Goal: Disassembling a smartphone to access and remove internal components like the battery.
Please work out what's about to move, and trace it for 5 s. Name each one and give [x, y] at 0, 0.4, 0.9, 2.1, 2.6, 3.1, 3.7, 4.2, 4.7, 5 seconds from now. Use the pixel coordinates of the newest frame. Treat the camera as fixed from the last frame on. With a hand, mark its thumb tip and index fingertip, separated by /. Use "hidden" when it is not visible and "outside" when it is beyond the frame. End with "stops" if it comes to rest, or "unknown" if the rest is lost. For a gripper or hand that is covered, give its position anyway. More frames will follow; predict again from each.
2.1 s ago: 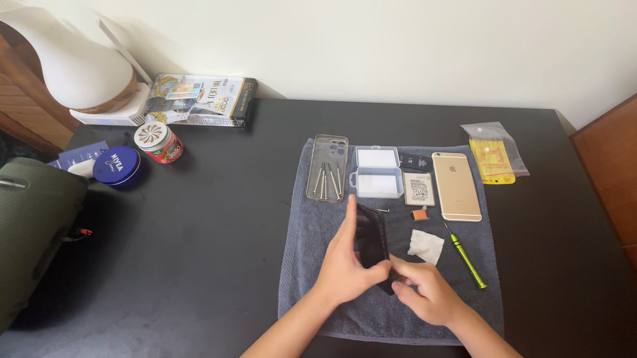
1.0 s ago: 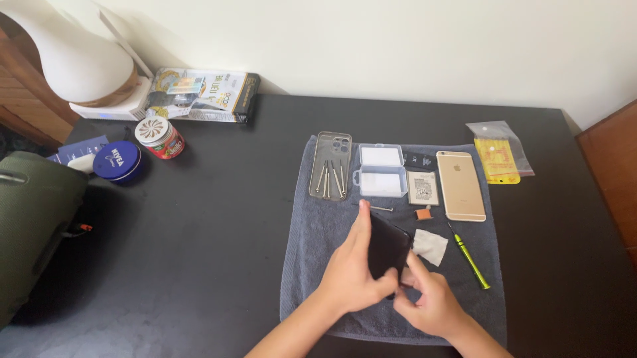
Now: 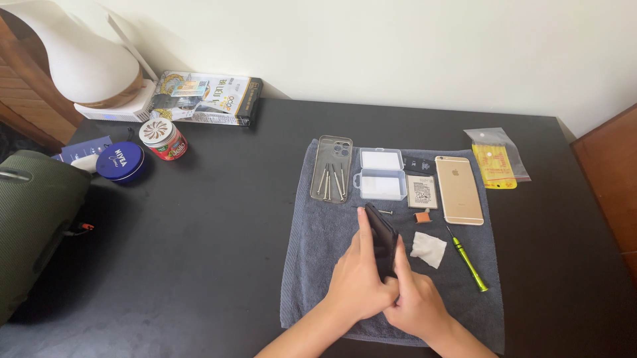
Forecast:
black smartphone body with screen: [384, 246] [379, 243] [375, 244] [379, 243] [379, 243] [375, 242] [372, 240] [372, 241] [378, 246] [380, 248]
left hand: [386, 279]/[359, 208] [384, 276]/[354, 207] [388, 269]/[350, 209] [394, 267]/[367, 196] [388, 275]/[361, 195] [388, 268]/[354, 193] [387, 263]/[349, 192] [385, 263]/[348, 192] [393, 272]/[358, 197] [391, 274]/[361, 197]

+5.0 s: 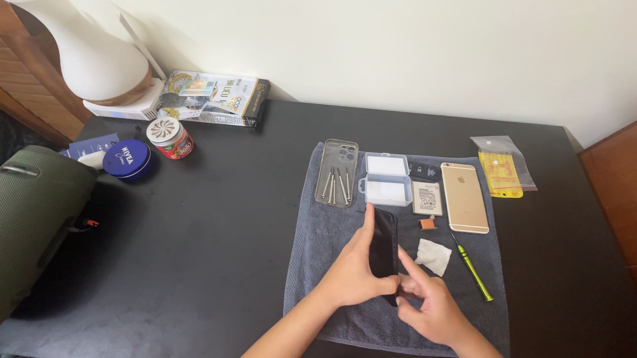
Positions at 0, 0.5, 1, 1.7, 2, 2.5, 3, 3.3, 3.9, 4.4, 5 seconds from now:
black smartphone body with screen: [384, 253] [387, 254] [386, 254] [395, 272] [387, 282] [382, 283] [385, 291] [387, 300] [387, 303] stops
left hand: [395, 279]/[367, 202] [393, 285]/[369, 204] [393, 281]/[373, 202] [398, 300]/[408, 231] [393, 307]/[415, 241] [404, 312]/[410, 247] [402, 317]/[412, 259] [403, 332]/[418, 274] [402, 334]/[415, 285] [403, 336]/[417, 287] [403, 337]/[411, 294]
right hand: [398, 301]/[399, 248] [402, 300]/[403, 247] [399, 302]/[402, 249] [434, 289]/[422, 256] [425, 294]/[415, 249] [419, 296]/[406, 257] [416, 293]/[405, 251] [417, 301]/[398, 252] [416, 306]/[395, 275] [418, 310]/[395, 276] [417, 312]/[396, 282]

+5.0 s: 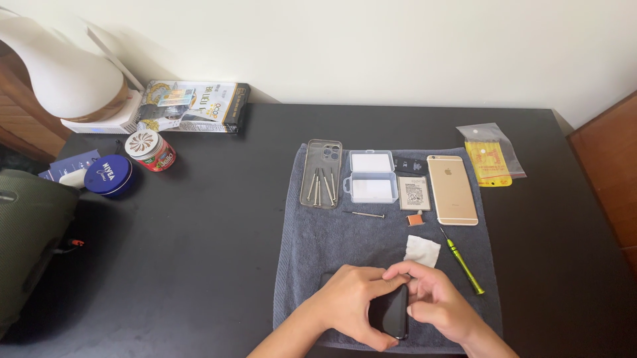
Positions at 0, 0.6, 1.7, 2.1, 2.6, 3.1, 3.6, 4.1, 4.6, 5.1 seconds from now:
left hand: [392, 340]/[399, 295] [393, 339]/[397, 296] [393, 332]/[395, 292] [390, 336]/[397, 293] [391, 341]/[392, 300] [390, 340]/[389, 301] [389, 337]/[391, 298] [390, 337]/[389, 297] [392, 331]/[406, 283] [392, 331]/[412, 280]
right hand: [408, 312]/[385, 282] [410, 315]/[383, 280] [402, 316]/[379, 269] [408, 305]/[380, 266] [407, 309]/[378, 271] [405, 313]/[377, 275] [406, 303]/[380, 273] [405, 303]/[383, 272] [408, 291]/[390, 269] [407, 289]/[388, 264]

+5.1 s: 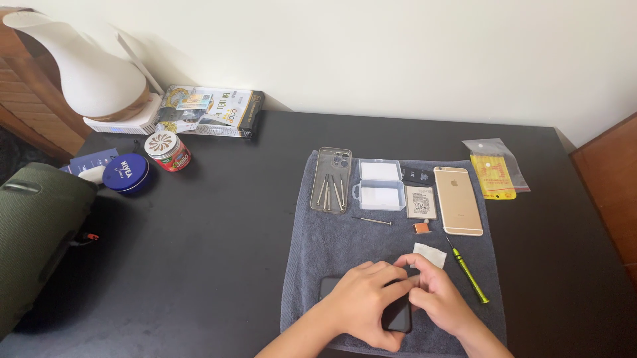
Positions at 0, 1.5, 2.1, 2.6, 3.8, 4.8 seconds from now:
black smartphone body with screen: [383, 307] [395, 296] hidden hidden [465, 283] [447, 309]
black phone back cover: hidden [334, 287] [406, 301] [394, 298] [401, 305] [348, 297]
white phone battery with yellow edges: hidden hidden hidden [381, 285] [369, 294] [332, 261]
left hand: [398, 334]/[418, 286] [406, 331]/[405, 280] [405, 317]/[391, 257] [391, 312]/[365, 245] [373, 326]/[379, 265] [332, 277]/[327, 229]
right hand: [412, 296]/[394, 271] [410, 293]/[392, 272] [403, 282]/[396, 277] [407, 281]/[396, 272] [406, 285]/[417, 238] [408, 291]/[411, 240]

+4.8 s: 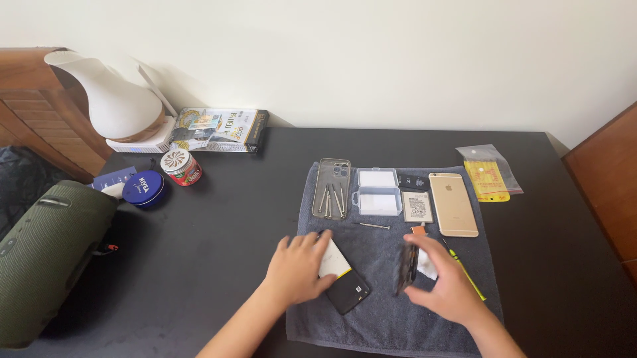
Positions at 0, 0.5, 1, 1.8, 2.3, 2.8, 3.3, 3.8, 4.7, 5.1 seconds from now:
black smartphone body with screen: [407, 266] [385, 306] [383, 282] [378, 274] stops
black phone back cover: [343, 285] [340, 285] [321, 287] [316, 258] [316, 258] [316, 258] [316, 258] [316, 258] [327, 275] [328, 285]
white phone battery with yellow edges: [333, 262] [330, 258] [326, 259] [328, 257] [407, 307] [446, 314] [440, 311] [439, 313] [438, 311] [429, 301]
left hand: [334, 278]/[328, 233] [328, 283]/[311, 251] [309, 280]/[322, 238] [314, 282]/[321, 230] [398, 331]/[404, 269] [368, 314]/[368, 248] [387, 329]/[394, 242] [404, 327]/[395, 243] [311, 252]/[325, 231] [324, 244]/[336, 241]
right hand: [407, 289]/[407, 239] [415, 299]/[378, 277] [403, 270]/[366, 269] [409, 276]/[384, 254] [418, 300]/[384, 282] [448, 314]/[443, 295] [435, 307]/[452, 288] [423, 278]/[425, 253] [440, 346]/[420, 288] [430, 330]/[415, 281]

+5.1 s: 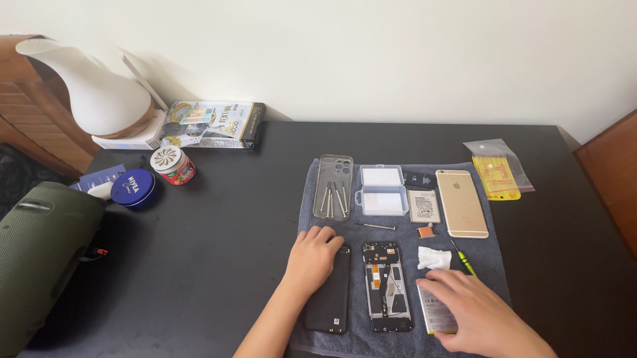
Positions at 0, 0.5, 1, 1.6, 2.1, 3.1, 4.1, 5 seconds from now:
black phone back cover: [329, 292] [330, 305] [333, 313] stops
small silver precision screwdriver: [377, 226] [377, 226] [378, 225] [390, 229] [381, 242] [418, 222] [404, 227] [403, 226]
left hand: [324, 246]/[337, 243] [348, 248]/[339, 252] [374, 271]/[353, 269] [361, 252]/[352, 242] [358, 251]/[355, 253] [356, 257]/[351, 257] [349, 258]/[351, 256] [349, 259]/[351, 258]
right hand: [436, 336]/[420, 285] [415, 257]/[414, 254] [394, 230]/[393, 228] [407, 237]/[408, 238] [394, 241]/[391, 241] [415, 229]/[423, 215] [405, 232]/[409, 219] [403, 233]/[407, 221]

